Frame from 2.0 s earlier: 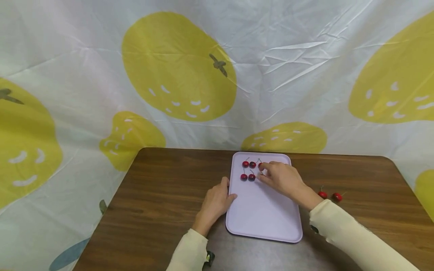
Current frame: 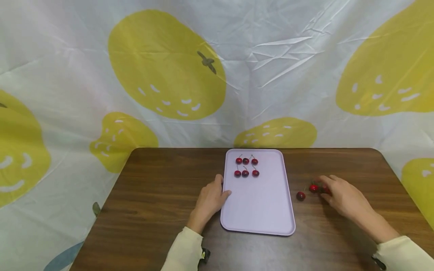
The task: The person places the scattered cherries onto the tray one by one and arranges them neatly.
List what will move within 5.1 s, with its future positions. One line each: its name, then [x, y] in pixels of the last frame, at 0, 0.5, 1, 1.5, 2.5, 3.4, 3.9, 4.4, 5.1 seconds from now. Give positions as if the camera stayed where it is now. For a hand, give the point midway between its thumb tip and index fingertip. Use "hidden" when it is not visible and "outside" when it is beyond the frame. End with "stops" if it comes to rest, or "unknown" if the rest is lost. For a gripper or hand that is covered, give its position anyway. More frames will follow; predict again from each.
red cherry: [325, 190] [314, 177] [270, 170] [243, 179] [236, 184] [237, 187] stops
right hand: [315, 185] [306, 176] [266, 170] [242, 178] [236, 185] [235, 186] [238, 180] [269, 166] [296, 181]

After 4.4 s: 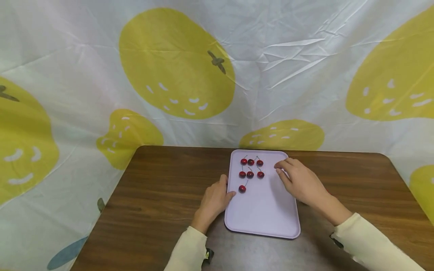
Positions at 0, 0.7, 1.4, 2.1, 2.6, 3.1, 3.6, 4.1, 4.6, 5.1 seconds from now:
dark red cherry: hidden hidden [308, 197] [308, 193] [296, 179] [261, 185] [252, 189] stops
right hand: [275, 167] [302, 184] [304, 193] [303, 193] [293, 180] [260, 184] [252, 189] [251, 189] [251, 187] [279, 175]

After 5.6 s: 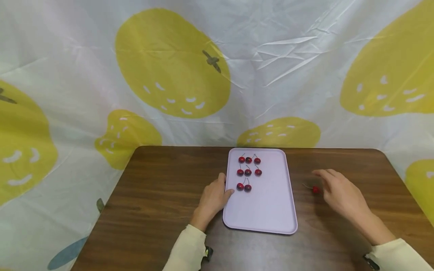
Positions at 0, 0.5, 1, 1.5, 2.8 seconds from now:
bright red cherry: [315, 190] [315, 190] [313, 190] [293, 181] [259, 189]
right hand: [315, 175] [314, 183] [308, 186] [290, 179] [258, 188]

